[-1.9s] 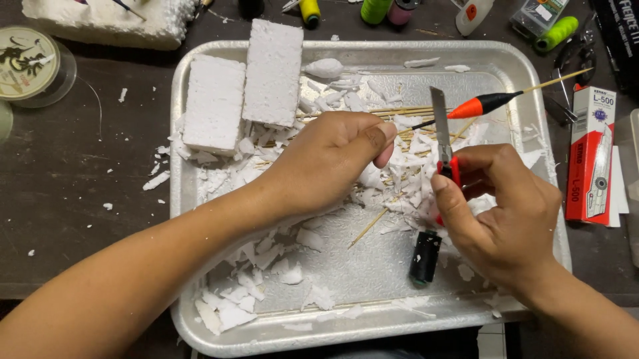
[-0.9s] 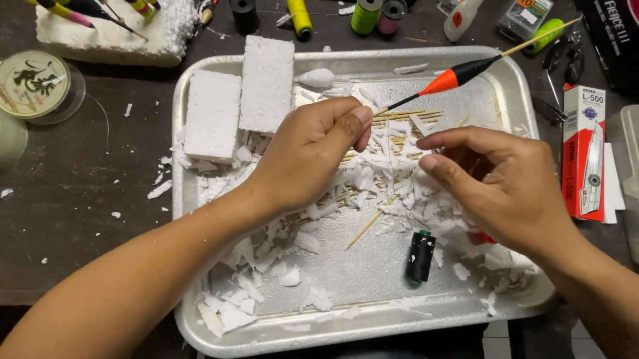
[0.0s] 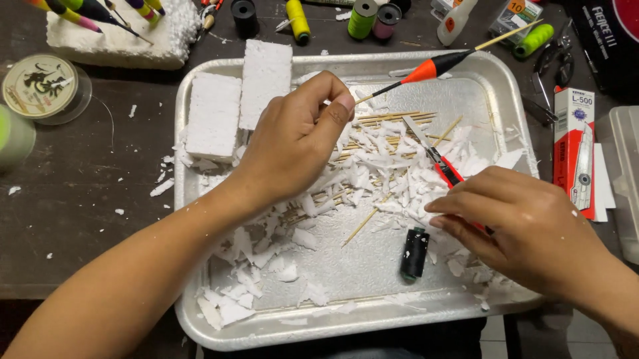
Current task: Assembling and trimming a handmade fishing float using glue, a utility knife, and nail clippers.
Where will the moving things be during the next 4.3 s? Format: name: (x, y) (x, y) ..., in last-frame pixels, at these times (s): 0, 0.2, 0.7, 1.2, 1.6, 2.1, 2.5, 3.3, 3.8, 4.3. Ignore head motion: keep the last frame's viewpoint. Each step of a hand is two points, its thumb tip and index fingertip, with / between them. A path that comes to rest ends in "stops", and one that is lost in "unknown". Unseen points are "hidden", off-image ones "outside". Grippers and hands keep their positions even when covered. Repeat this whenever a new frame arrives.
orange and black fishing float: (434, 68) (440, 85) (423, 81) (411, 67) (416, 59) outside outside outside outside outside
black thread spool with green core: (414, 253) (414, 253) (418, 253) (595, 205) (587, 155) (477, 136) (442, 143) (384, 187) (380, 171) (376, 168)
left hand: (347, 100)/(339, 122) (349, 97)/(346, 108) (336, 75)/(337, 78) (330, 67)/(323, 70) (324, 58)/(330, 53) (290, 28)/(289, 71) (344, 114)/(313, 108) (387, 189)/(343, 137) (391, 170)/(332, 127) (389, 167)/(335, 129)
right hand: (436, 222)/(435, 210) (451, 250)/(413, 243) (435, 250)/(414, 248) (589, 238)/(564, 190) (590, 183)/(589, 140) (481, 154)/(473, 129) (455, 156)/(440, 145) (398, 179)/(390, 159) (433, 138)/(431, 131) (377, 194)/(394, 176)

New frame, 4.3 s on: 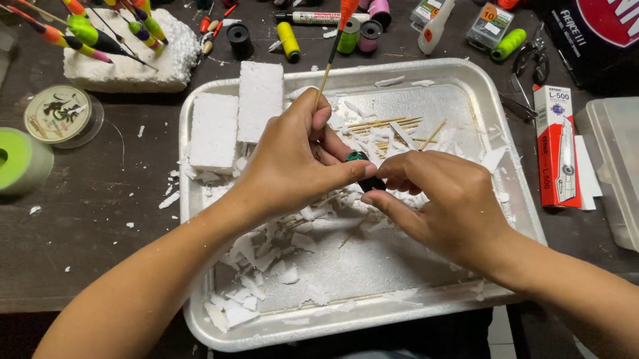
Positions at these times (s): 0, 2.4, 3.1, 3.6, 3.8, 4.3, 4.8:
orange and black fishing float: (348, 8) (296, 19) (419, 61) (410, 55) (430, 77) (415, 66) (415, 67)
black thread spool with green core: (365, 173) outside (493, 115) (525, 73) (532, 63) (545, 47) (522, 62)
left hand: (375, 171)/(323, 139) (279, 73)/(285, 84) (352, 136)/(348, 148) (339, 121)/(334, 133) (343, 121)/(336, 129) (325, 98)/(315, 102) (327, 97)/(316, 101)
right hand: (366, 196)/(381, 178) (625, 81)/(592, 62) (483, 153)/(519, 82) unknown

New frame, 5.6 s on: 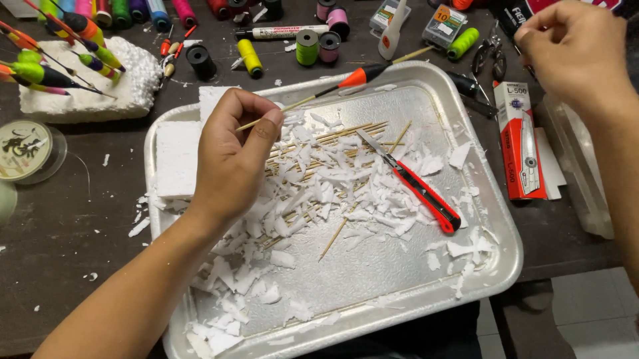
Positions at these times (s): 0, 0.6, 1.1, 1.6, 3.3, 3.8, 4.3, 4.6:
orange and black fishing float: (363, 76) (359, 60) (361, 62) (361, 65) (365, 48) (356, 83) (314, 174) (295, 188)
left hand: (277, 115)/(273, 118) (264, 102)/(260, 122) (265, 105)/(266, 122) (267, 106)/(267, 121) (259, 90)/(259, 95) (233, 80)/(240, 89) (231, 78)/(243, 82) (230, 77)/(252, 73)
right hand: (523, 32)/(522, 42) (488, 107)/(482, 104) (464, 102)/(455, 82) (470, 92)/(461, 77) (590, 151)/(603, 196) (348, 293)/(345, 232) (360, 284)/(356, 238) (393, 257)/(392, 218)

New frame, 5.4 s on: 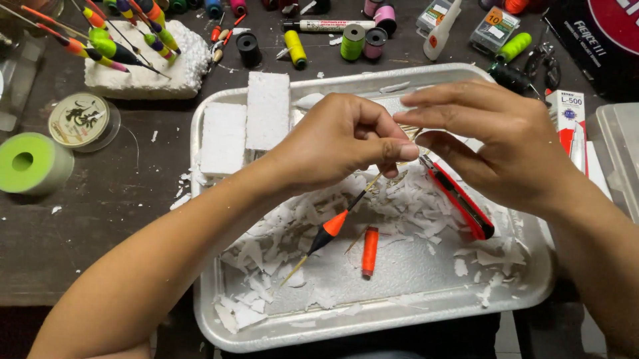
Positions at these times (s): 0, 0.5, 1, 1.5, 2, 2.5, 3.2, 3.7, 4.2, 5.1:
orange and black fishing float: (329, 230) (337, 201) (334, 191) (320, 168) (320, 170) (329, 182) (338, 190) (355, 187) (351, 196) (388, 200)
metal nail clippers: (528, 100) (528, 100) (528, 100) (528, 100) (528, 100) (525, 91) (577, 88) hidden hidden (534, 100)
left hand: (416, 152)/(403, 154) (394, 133)/(404, 156) (399, 147)/(395, 160) (379, 116)/(376, 121) (381, 117)/(374, 122) (384, 124)/(378, 129) (384, 128)/(382, 137) (382, 111)/(380, 118) (394, 129)/(390, 133) (344, 112)/(362, 122)
right hand: (422, 132)/(407, 119) (437, 133)/(436, 131) (455, 115)/(460, 102) (616, 64)/(611, 58) (570, 91)/(552, 88) (530, 97)/(535, 96) (596, 84)/(575, 85) unknown

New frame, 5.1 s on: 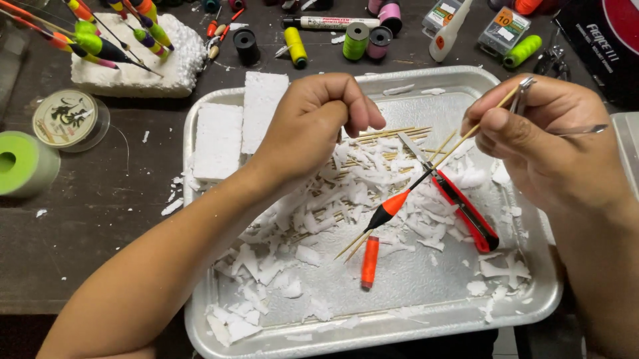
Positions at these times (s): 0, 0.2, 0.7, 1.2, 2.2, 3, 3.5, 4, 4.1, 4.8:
orange and black fishing float: (387, 210) (397, 181) (394, 184) (382, 232) (375, 237) (366, 235) (362, 201) (360, 183) stops
metal nail clippers: (544, 112) (586, 114) (567, 121) (503, 137) (498, 140) (487, 149) (488, 125) (490, 124) (490, 124) (499, 117)
left hand: (343, 118)/(362, 130) (331, 125)/(347, 129) (330, 127)/(344, 134) (345, 138)/(369, 143) (380, 142)/(395, 146) (413, 184)/(415, 191) (393, 135)/(394, 141) (379, 110)/(375, 116) stops
right hand: (487, 114)/(476, 110) (519, 103)/(517, 97) (504, 103)/(505, 97) (452, 139)/(446, 136) (448, 143)/(441, 140) (437, 155)/(433, 147) (464, 128)/(448, 114) (466, 126)/(452, 114) (467, 125)/(453, 113) (477, 114)/(473, 116)

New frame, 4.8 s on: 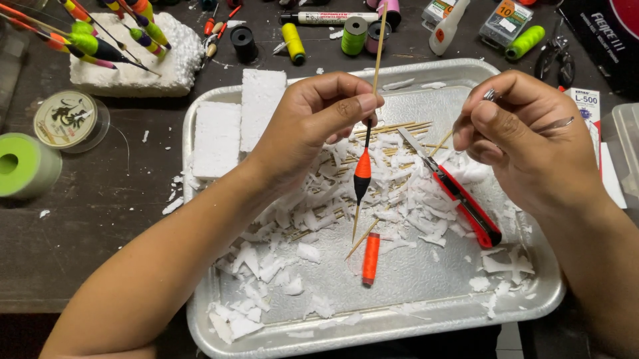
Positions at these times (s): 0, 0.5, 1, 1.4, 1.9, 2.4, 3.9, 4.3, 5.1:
orange and black fishing float: (362, 177) (354, 167) (353, 167) (351, 172) (352, 191) (346, 214) (357, 218) (354, 219) (354, 206)
metal nail clippers: (499, 110) (494, 113) (491, 116) (492, 114) (504, 100) (507, 127) (485, 123) (481, 124) (451, 134)
left hand: (378, 104)/(374, 107) (364, 93)/(375, 97) (365, 93)/(374, 99) (369, 99)/(377, 99) (389, 125)/(388, 126) (408, 167)/(408, 166) (408, 166)/(404, 184) (409, 177)/(405, 184) (402, 163)/(400, 162)
right hand: (477, 107)/(473, 109) (470, 111)/(465, 114) (466, 113)/(463, 117) (467, 112)/(463, 117) (485, 115)/(485, 82) (464, 128)/(438, 108) (449, 137)/(447, 147) (447, 141)/(441, 146) (480, 133)/(461, 82)

